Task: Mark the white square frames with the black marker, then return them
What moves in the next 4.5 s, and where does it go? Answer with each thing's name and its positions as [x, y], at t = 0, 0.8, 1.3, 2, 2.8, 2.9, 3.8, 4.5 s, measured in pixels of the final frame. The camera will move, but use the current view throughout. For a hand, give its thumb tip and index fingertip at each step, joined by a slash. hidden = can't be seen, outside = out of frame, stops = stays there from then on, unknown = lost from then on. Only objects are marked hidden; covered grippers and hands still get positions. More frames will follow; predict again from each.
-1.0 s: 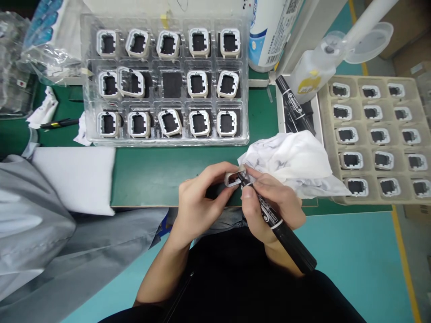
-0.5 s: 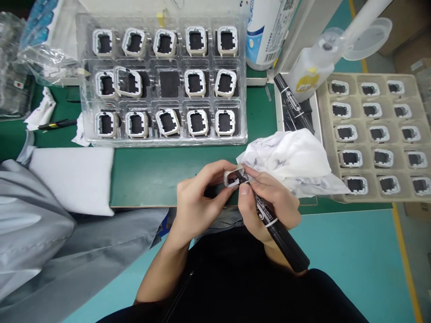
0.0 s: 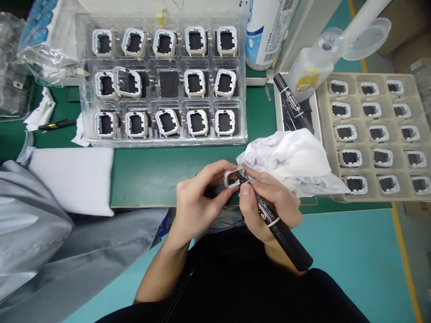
black marker: [277, 226] [278, 229] [279, 228] [277, 230] [283, 229] [283, 229] [284, 224] [286, 222]
left hand: [237, 185]/[234, 169] [238, 188]/[235, 169] [237, 188]/[238, 170] [237, 188]/[238, 169] [245, 193]/[236, 165] [246, 194]/[236, 165] [238, 186]/[239, 168] [242, 190]/[240, 168]
right hand: [242, 184]/[242, 191] [244, 185]/[243, 194] [244, 185]/[244, 194] [243, 187]/[243, 194] [248, 192]/[250, 196] [249, 192]/[251, 195] [247, 184]/[248, 188] [248, 182]/[251, 189]

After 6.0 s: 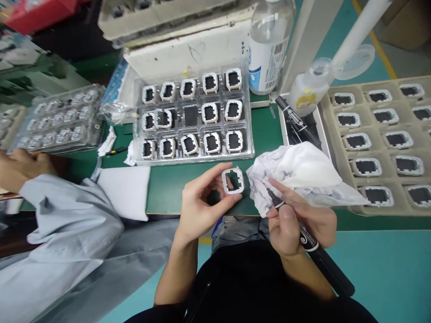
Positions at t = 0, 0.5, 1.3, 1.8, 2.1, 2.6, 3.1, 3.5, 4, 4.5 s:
black marker: [298, 241] [305, 244] [303, 243] [294, 234] [289, 229] [286, 228] [287, 228] [289, 224] [284, 227] [281, 227]
white square frame: [232, 180] [172, 115] [181, 117] [188, 118] stops
white square frame: [209, 112] [209, 112] [210, 111] [232, 184] [241, 189] stops
left hand: [239, 191]/[231, 162] [194, 118]/[187, 93] [218, 101]/[210, 100] [243, 197]/[234, 169] [247, 197]/[245, 176] [245, 197]/[246, 180] [244, 196]/[247, 181] [244, 196]/[248, 182] [243, 196]/[247, 181] [243, 196]/[245, 181]

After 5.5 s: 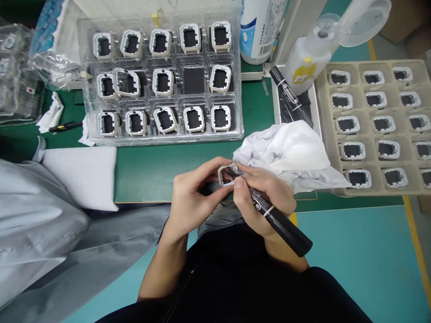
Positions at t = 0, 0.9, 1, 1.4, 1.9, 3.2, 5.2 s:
black marker: [271, 213] [271, 214] [275, 218] [275, 224] [271, 226] [277, 227] hidden
white square frame: [228, 174] [229, 175] [229, 176] [227, 176] [229, 175] [232, 175] [190, 79]
left hand: [236, 184]/[231, 163] [235, 183]/[234, 166] [236, 184]/[234, 165] [236, 188]/[234, 164] [237, 187]/[235, 162] [244, 193]/[237, 161] [200, 96]/[188, 67]
right hand: [237, 178]/[236, 187] [237, 178]/[239, 190] [239, 181]/[239, 193] [240, 187]/[240, 199] [239, 188]/[239, 201] [243, 188]/[245, 198] unknown

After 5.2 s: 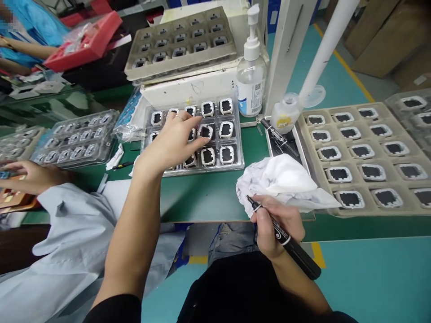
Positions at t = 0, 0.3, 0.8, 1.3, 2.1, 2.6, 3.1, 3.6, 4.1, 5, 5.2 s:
black marker: hidden [282, 238] [280, 237] [279, 231] [269, 226] [269, 225] [263, 229] [262, 231] [265, 228] stops
white square frame: [226, 129] [226, 129] [225, 128] [228, 192] [235, 199] stops
left hand: [212, 142]/[204, 126] [227, 134]/[226, 124] [230, 134]/[229, 124] [239, 202]/[232, 180] [239, 205]/[238, 189] stops

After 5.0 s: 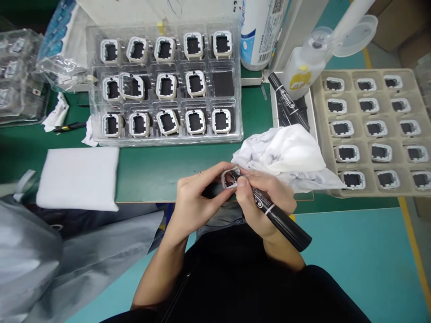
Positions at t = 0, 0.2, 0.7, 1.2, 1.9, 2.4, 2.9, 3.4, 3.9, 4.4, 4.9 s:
black marker: [272, 212] [269, 212] [275, 211] [275, 211] [281, 219] [279, 220] [276, 212] [271, 213] [267, 213] [268, 212] [274, 214]
right hand: [239, 178]/[240, 187] [238, 179]/[239, 188] [240, 180]/[243, 189] [240, 180]/[243, 186] [245, 186]/[248, 194] [242, 189]/[247, 195] [240, 181]/[246, 187] [238, 180]/[240, 187] [237, 180]/[238, 187] [237, 180]/[238, 188] [242, 182]/[245, 190]

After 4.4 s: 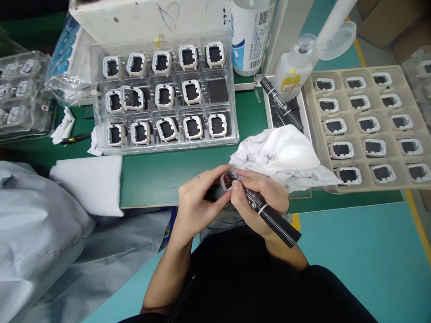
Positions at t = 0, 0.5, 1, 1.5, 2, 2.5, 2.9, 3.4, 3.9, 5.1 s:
black marker: [265, 210] [270, 212] [285, 218] [283, 218] [281, 218] [282, 219] [284, 220] [283, 220] [282, 219] [268, 215]
white square frame: [229, 179] [227, 178] [203, 96] [219, 89] stops
white square frame: [111, 67] [111, 67] [111, 67] [109, 66] [107, 64] [106, 62] [106, 62] [119, 101] [153, 136] [225, 179]
left hand: [231, 186]/[235, 169] [233, 186]/[231, 166] [216, 111]/[207, 83] [140, 76]/[142, 65] [116, 72]/[112, 69] [117, 63]/[110, 63] [126, 69]/[123, 52] [139, 108]/[126, 94] [173, 145]/[162, 119] [230, 187]/[228, 167]
right hand: [234, 181]/[235, 189] [239, 183]/[242, 189] [251, 186]/[260, 190] [251, 187]/[260, 190] stops

